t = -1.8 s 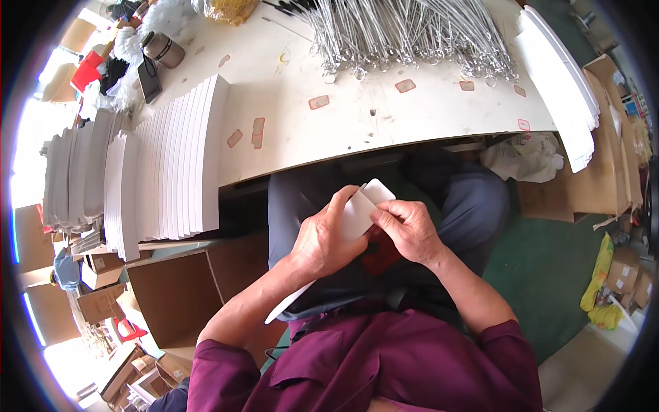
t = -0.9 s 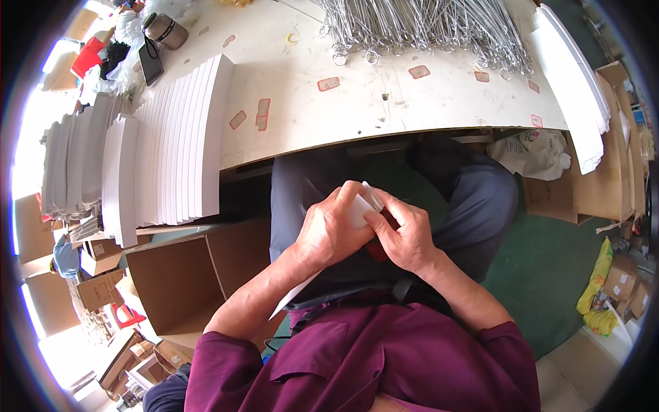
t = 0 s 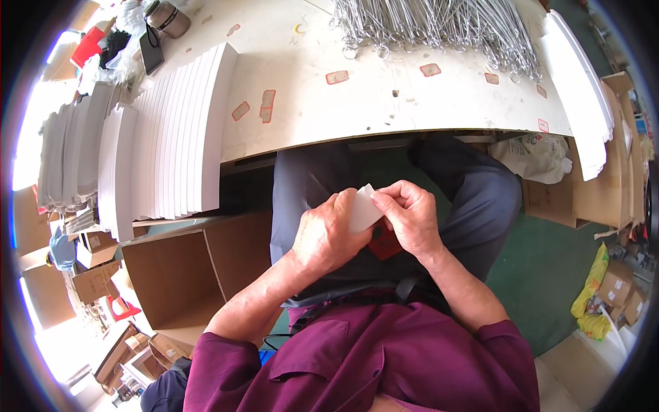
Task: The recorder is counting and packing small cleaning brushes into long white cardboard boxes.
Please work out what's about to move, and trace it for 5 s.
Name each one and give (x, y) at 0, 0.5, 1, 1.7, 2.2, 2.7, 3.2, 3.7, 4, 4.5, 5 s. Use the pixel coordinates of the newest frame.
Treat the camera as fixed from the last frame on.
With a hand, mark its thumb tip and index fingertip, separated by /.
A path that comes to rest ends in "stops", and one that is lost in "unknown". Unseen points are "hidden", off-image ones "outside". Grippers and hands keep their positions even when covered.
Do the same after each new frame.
long white cardboard box: (352, 220) (352, 223) (350, 216) (335, 193) (257, 101) stops
ring of black-bristled brushes: hidden hidden hidden hidden hidden hidden hidden outside outside (255, 5) (376, 92)
left hand: (364, 221)/(353, 201) (362, 227)/(356, 198) (363, 220)/(352, 192) (361, 208)/(346, 165) (285, 62)/(258, 61) (328, 34)/(335, 24) (332, 34)/(325, 31) (324, 23)/(318, 22) outside outside outside/(299, 0)
right hand: (374, 194)/(375, 196) (377, 193)/(377, 203) (362, 209)/(365, 181) (395, 158)/(394, 137) (422, 95)/(423, 92) (421, 100)/(424, 101) (409, 79)/(410, 71) (353, 49)/(356, 21) (356, 39)/(364, 13) (397, 22)/(394, 23) (386, 112)/(360, 125)

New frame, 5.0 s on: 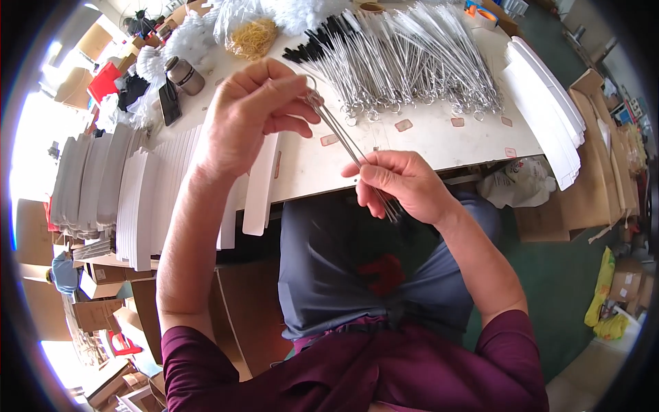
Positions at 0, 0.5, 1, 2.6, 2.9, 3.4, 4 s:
ring of black-bristled brushes: (355, 152) (401, 186) (418, 191) (464, 120) (460, 117) (457, 118) (441, 102)
left hand: (293, 78)/(300, 87) (345, 125)/(344, 133) (362, 131)/(365, 137) (414, 145)/(405, 147) (403, 111)/(400, 107) (396, 114)/(395, 111) (399, 144)/(394, 140)
right hand: (365, 166)/(348, 177) (400, 190)/(390, 206) (416, 196)/(407, 208) (467, 113)/(453, 116) (458, 113)/(444, 120) (454, 115)/(440, 121) (437, 93)/(426, 105)

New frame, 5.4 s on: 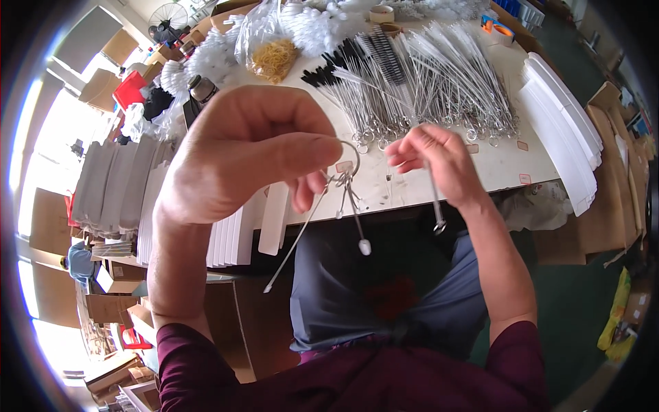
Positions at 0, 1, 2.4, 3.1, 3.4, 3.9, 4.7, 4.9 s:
long white cardboard box: (276, 201) (276, 201) (283, 170) (279, 170) (276, 168) (261, 175) (281, 190) (301, 195)
ring of black-bristled brushes: (415, 129) (381, 195) (410, 221) (387, 250) (382, 266) (385, 258) (368, 240) hidden
ring of white-bristled brushes: (346, 198) (380, 229) (405, 222) (385, 254) (378, 270) (381, 261) (368, 245) (373, 248)
left hand: (326, 146)/(317, 159) (328, 152)/(323, 157) (297, 223)/(271, 203) (302, 206)/(308, 187) (298, 186)/(307, 176) (295, 191)/(312, 190) (314, 206)/(339, 208) (341, 220)/(368, 219)
right hand: (415, 128)/(405, 151) (390, 214)/(376, 236) (417, 233)/(410, 243) (400, 266)/(395, 276) (391, 276)/(390, 285) (393, 267)/(393, 279) (378, 249)/(376, 249) (361, 238)/(358, 233)

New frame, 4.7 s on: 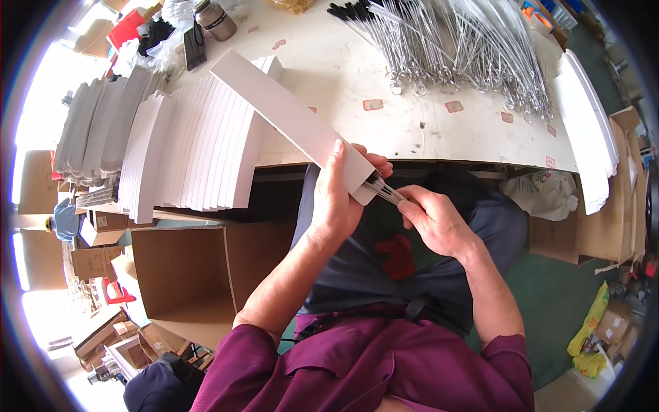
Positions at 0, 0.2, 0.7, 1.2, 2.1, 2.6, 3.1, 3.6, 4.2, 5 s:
long white cardboard box: (295, 122) (318, 130) (346, 203) (336, 247) (354, 241) (353, 240) (362, 245) (363, 249) (375, 243) (377, 244)
ring of white-bristled brushes: (387, 197) (393, 200) (409, 209) (426, 220) hidden hidden hidden hidden hidden hidden
left hand: (336, 143)/(362, 149) (367, 163)/(393, 167) (387, 272)/(396, 237) (369, 250)/(361, 227) (384, 251)/(370, 217) (386, 249)/(369, 214) (393, 244)/(385, 202) (393, 246)/(389, 213) (394, 247)/(383, 208) (389, 253)/(382, 219)
right hand: (400, 203)/(395, 202) (385, 187)/(379, 182) (421, 219)/(425, 223) (432, 199)/(447, 190) (420, 206)/(419, 204) (398, 230)/(402, 209) (406, 228)/(396, 217) (403, 226)/(400, 223) (391, 223)/(396, 227) (394, 229)/(393, 226)

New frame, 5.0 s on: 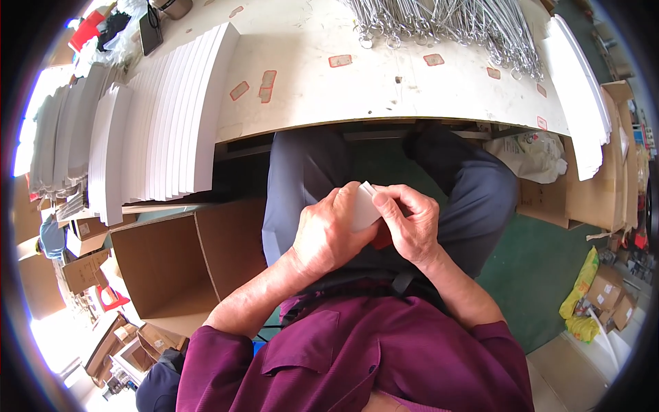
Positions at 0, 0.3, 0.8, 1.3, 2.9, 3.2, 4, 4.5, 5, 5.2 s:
long white cardboard box: (354, 214) (352, 208) (329, 226) (82, 173) (110, 133) stops
flattened white cardboard box: hidden hidden hidden hidden hidden (586, 109) (576, 101) (550, 47) (416, 107) (401, 115)
left hand: (370, 221)/(359, 185) (367, 214)/(354, 178) (336, 229)/(331, 212) (140, 139)/(132, 136) (113, 190)/(96, 194) (270, 122)/(254, 88) (309, 96)/(301, 76) (318, 101)/(313, 81) (406, 143)/(425, 90) (399, 150)/(417, 104)
right hand: (372, 195)/(371, 192) (362, 206)/(367, 179) (390, 164)/(385, 142) (398, 94)/(397, 90) (395, 107)/(396, 104) (477, 95)/(483, 88) (570, 146)/(585, 136) (552, 132)/(574, 116) (442, 159)/(451, 116) (441, 154)/(449, 115)

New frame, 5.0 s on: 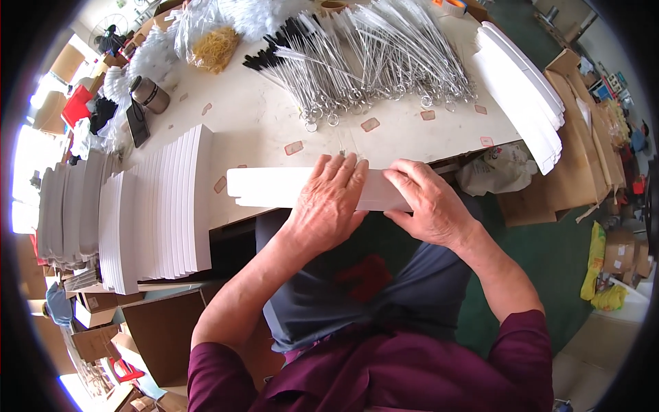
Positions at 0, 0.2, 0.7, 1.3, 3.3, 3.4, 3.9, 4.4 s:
flattened white cardboard box: (335, 190) (327, 198) (323, 209) (311, 214) (330, 163) (328, 163) (331, 169) (330, 171)
left hand: (360, 206)/(363, 159) (357, 213)/(361, 171) (353, 217)/(354, 178) (341, 210)/(344, 180) (333, 184)/(324, 148) (335, 181)/(325, 147) (353, 203)/(330, 154) (293, 211)/(266, 169)
right hand: (394, 211)/(390, 173) (392, 207)/(388, 172) (398, 182)/(397, 172) (382, 200)/(385, 188) (375, 169)/(364, 138) (376, 169)/(365, 139) (361, 190)/(353, 150) (387, 175)/(394, 134)

